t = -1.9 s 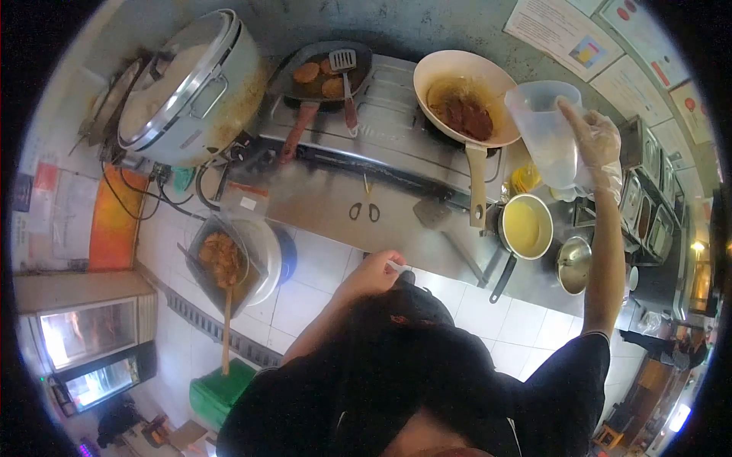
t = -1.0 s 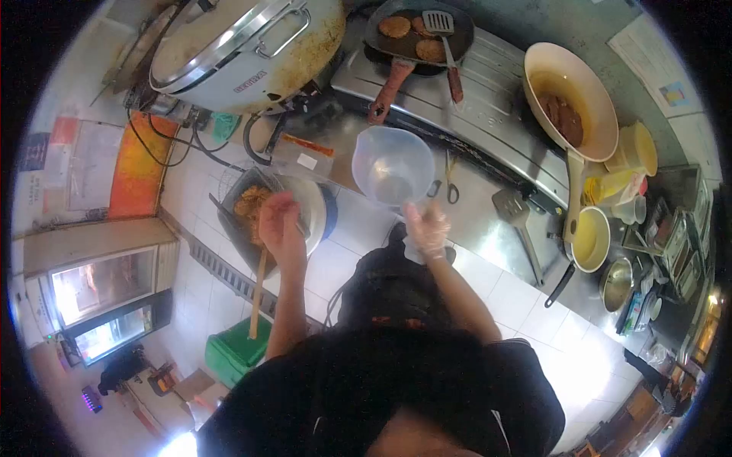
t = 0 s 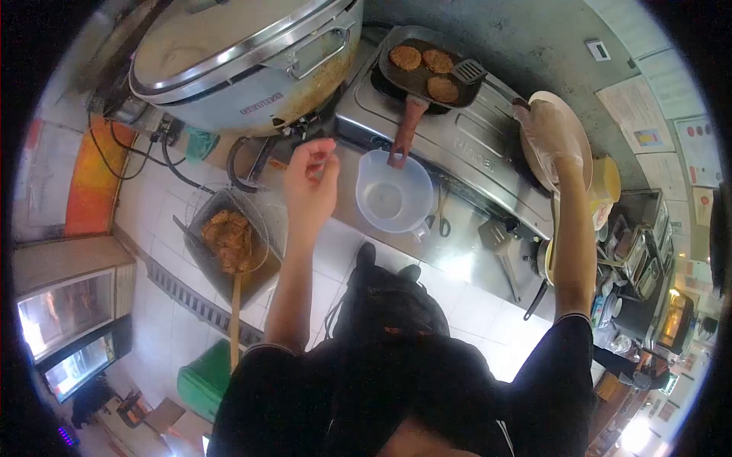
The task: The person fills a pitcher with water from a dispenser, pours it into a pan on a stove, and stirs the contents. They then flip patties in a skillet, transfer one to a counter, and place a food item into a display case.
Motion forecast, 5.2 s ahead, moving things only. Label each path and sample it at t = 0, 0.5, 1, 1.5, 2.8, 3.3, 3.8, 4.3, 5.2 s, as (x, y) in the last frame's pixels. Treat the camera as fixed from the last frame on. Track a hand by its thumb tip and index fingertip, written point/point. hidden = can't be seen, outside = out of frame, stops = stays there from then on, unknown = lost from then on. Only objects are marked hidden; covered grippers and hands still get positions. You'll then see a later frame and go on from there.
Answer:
slotted metal spatula with brown handle: (494, 87) (477, 93) (449, 66) (482, 73) (484, 100) (454, 74) (451, 99) (466, 120) (466, 120)
grey slotted spatula: (502, 256) (502, 256) (502, 256) (502, 256) (502, 256) (502, 256) (502, 256) (504, 238) (579, 164)
cream frying pan: (565, 143) (565, 143) (565, 143) (565, 143) (565, 143) (565, 143) (565, 143) (565, 143) (556, 160)
round brown patty: (437, 61) (437, 61) (411, 35) (401, 61) (401, 61) (393, 55) (404, 59) stops
round brown patty: (443, 89) (443, 89) (443, 89) (443, 89) (435, 58) hidden hidden hidden hidden
left hand: (336, 156)/(333, 144) (301, 183)/(297, 172) (313, 204)/(313, 195) (303, 200)/(301, 191) (289, 202)/(286, 192) (283, 206)/(282, 198) (277, 218)/(273, 208) (419, 277)/(420, 259) (562, 243)/(552, 243)
right hand: (514, 108)/(529, 113) (499, 109)/(499, 103) (468, 88)/(480, 92) (512, 74)/(525, 80) (521, 135)/(521, 138) (492, 85)/(504, 90) (480, 118)/(496, 127) (519, 242)/(522, 237) (599, 209)/(596, 199)

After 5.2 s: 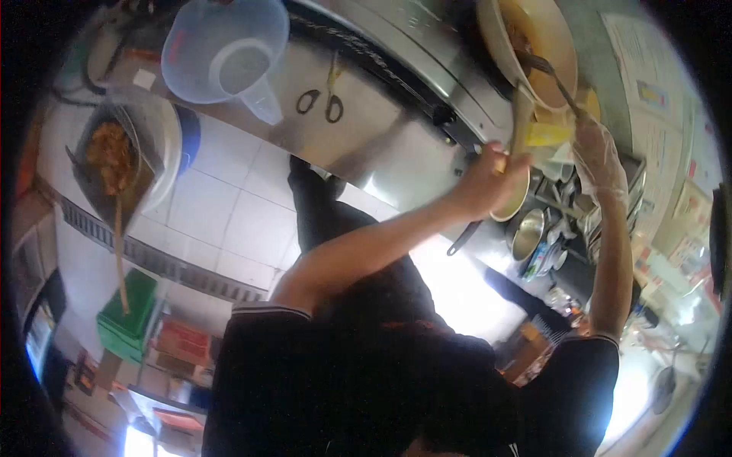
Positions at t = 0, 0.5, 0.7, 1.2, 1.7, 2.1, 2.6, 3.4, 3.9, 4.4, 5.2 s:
grey slotted spatula: (555, 80) (553, 45) (545, 73) (566, 50) (611, 98) (555, 87) (591, 103) (569, 77) (596, 127) (562, 77) (576, 79)
cream frying pan: (528, 48) (519, 28) (522, 30) (539, 37) (567, 54) (575, 74) (566, 63) (565, 57) (570, 65) stops
left hand: (527, 157)/(507, 156) (531, 156)/(523, 157) (530, 158)/(522, 155) (525, 168)/(521, 165) (529, 170)/(525, 167) (531, 173)/(524, 178) (524, 176)/(518, 179) (521, 178)/(516, 179) (528, 185)/(525, 187) (530, 185)/(526, 187) (527, 189)/(521, 192)
right hand: (586, 134)/(582, 119) (601, 89)/(592, 96) (580, 107)/(573, 94) (594, 96)/(584, 80) (601, 120)/(598, 125) (533, 118)/(532, 116) (580, 124)/(579, 119) (556, 105)/(552, 101) (591, 160)/(592, 172) (562, 126)/(556, 110) (572, 109)/(574, 109)

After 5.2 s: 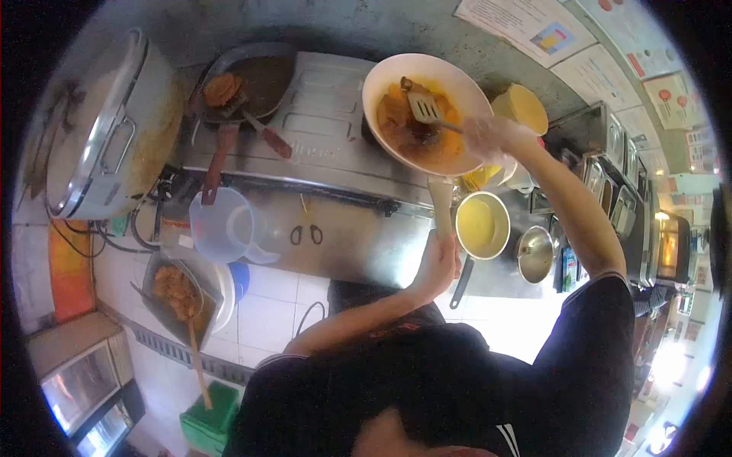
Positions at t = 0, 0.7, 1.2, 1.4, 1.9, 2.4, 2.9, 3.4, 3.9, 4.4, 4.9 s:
grey slotted spatula: (438, 119) (443, 120) (428, 115) (447, 99) (441, 112) (444, 103) (439, 98) (434, 125) (447, 106) (451, 117) (439, 110)
left hand: (452, 234)/(454, 238) (455, 238)/(456, 241) (458, 238)/(459, 241) (452, 236)/(454, 241) (450, 220)/(455, 225) (451, 220)/(454, 226) (446, 222)/(450, 227) (443, 217)/(447, 223) (445, 218)/(449, 224) (440, 214)/(445, 222) (439, 216)/(443, 222)
right hand: (468, 137)/(474, 133) (488, 131)/(492, 128) (475, 131)/(475, 127) (484, 124)/(479, 125) (457, 135)/(463, 134) (458, 131)/(460, 128) (465, 126)/(467, 120) (464, 151)/(453, 132) (483, 123)/(486, 118) (467, 139)/(471, 134) (455, 147)/(459, 130)

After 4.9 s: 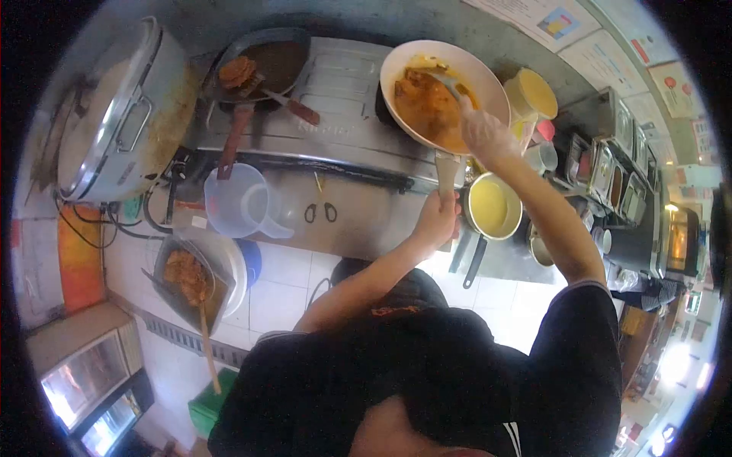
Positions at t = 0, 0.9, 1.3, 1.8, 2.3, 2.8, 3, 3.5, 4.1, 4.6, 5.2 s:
slotted metal spatula with brown handle: (279, 98) (279, 98) (279, 98) (279, 98) (279, 98) (279, 98) (279, 98) (279, 98) (254, 92) (265, 70) (261, 80)
grey slotted spatula: (451, 87) (452, 104) (453, 89) (443, 92) (453, 109) (446, 97) (457, 115) (467, 118) stops
cream frying pan: (445, 97) (445, 95) (443, 84) stops
round brown patty: (237, 72) (237, 72) (237, 72) (237, 72) (237, 72) (237, 72) (237, 72) (237, 72) (237, 72) (243, 50) (237, 50)
left hand: (453, 189)/(457, 195) (451, 186)/(457, 195) (454, 167)/(459, 177) (451, 168)/(455, 177) (451, 167)/(455, 177) (455, 169)/(459, 177) (450, 165)/(455, 174) (454, 175)/(458, 184) (359, 248)/(371, 231) (293, 276)/(316, 255) (257, 301)/(280, 281)
right hand: (467, 123)/(471, 106) (473, 142)/(472, 114) (492, 114)/(490, 113) (462, 118)/(465, 118) (479, 130)/(482, 125) (462, 117)/(467, 117) (485, 137)/(487, 136) (466, 119)/(464, 103) (253, 109)/(273, 106) (266, 87)/(278, 85) (267, 107)/(280, 111)

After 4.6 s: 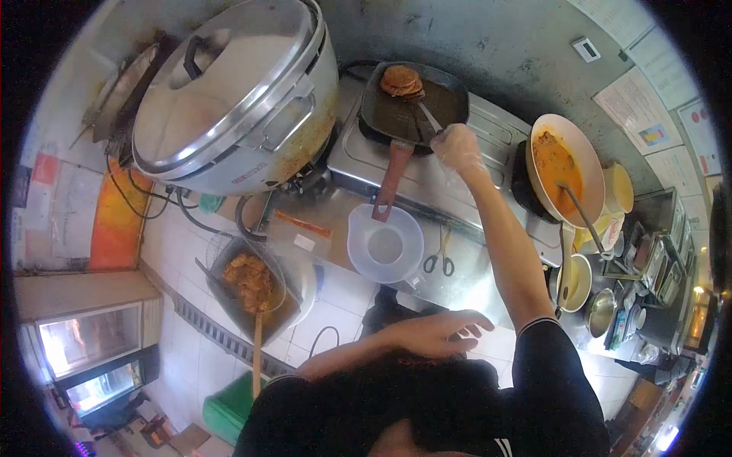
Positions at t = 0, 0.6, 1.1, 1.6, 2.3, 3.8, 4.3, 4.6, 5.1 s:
slotted metal spatula with brown handle: (429, 114) (438, 129) (445, 152) (628, 277) (632, 376) (672, 359) (682, 334) (683, 327) (682, 326)
round brown patty: (400, 80) (409, 81) (424, 99) (653, 244) (650, 366) (682, 353) (690, 332) (691, 325) (687, 323)
left hand: (476, 342)/(491, 324) (455, 364)/(480, 349) (478, 382)/(504, 374) (537, 425)/(549, 420) (599, 422)/(600, 419) (668, 377)/(666, 376) (659, 370)/(656, 368) (648, 376)/(645, 375) (646, 376)/(643, 374)
right hand: (438, 137)/(445, 138) (454, 166)/(459, 173) (467, 196)/(469, 195) (623, 327)/(621, 320) (627, 394)/(625, 392) (671, 368)/(670, 367) (681, 344)/(680, 344) (683, 334)/(681, 335) (682, 333)/(681, 333)

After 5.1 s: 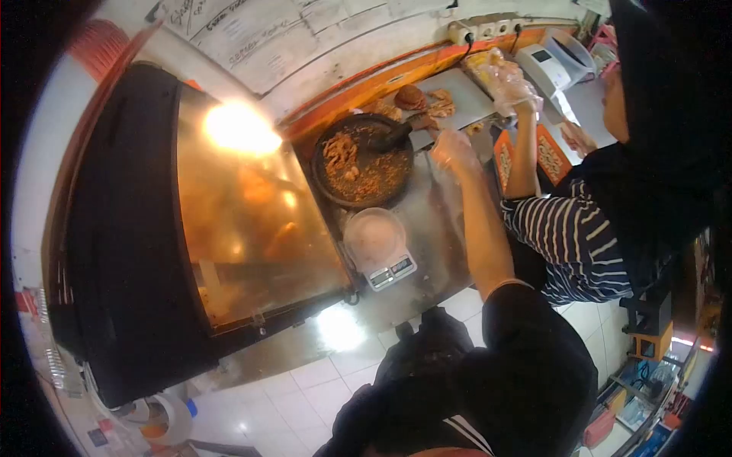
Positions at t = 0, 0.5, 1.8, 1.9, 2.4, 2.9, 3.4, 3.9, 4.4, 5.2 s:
slotted metal spatula with brown handle: (426, 123) (437, 239) (170, 453) (163, 451) (118, 404) (116, 391) hidden hidden hidden hidden
left hand: (365, 387)/(361, 382) (363, 392)/(357, 381) outside outside outside (177, 439)/(178, 438) (152, 429)/(154, 427) outside outside outside/(100, 449)
right hand: (440, 141)/(445, 141) (450, 268)/(457, 265) (176, 454)/(177, 451) (167, 450)/(169, 449) (120, 405)/(123, 406) (121, 395)/(121, 394) (144, 423)/(147, 427) outside outside (332, 447)/(338, 444)

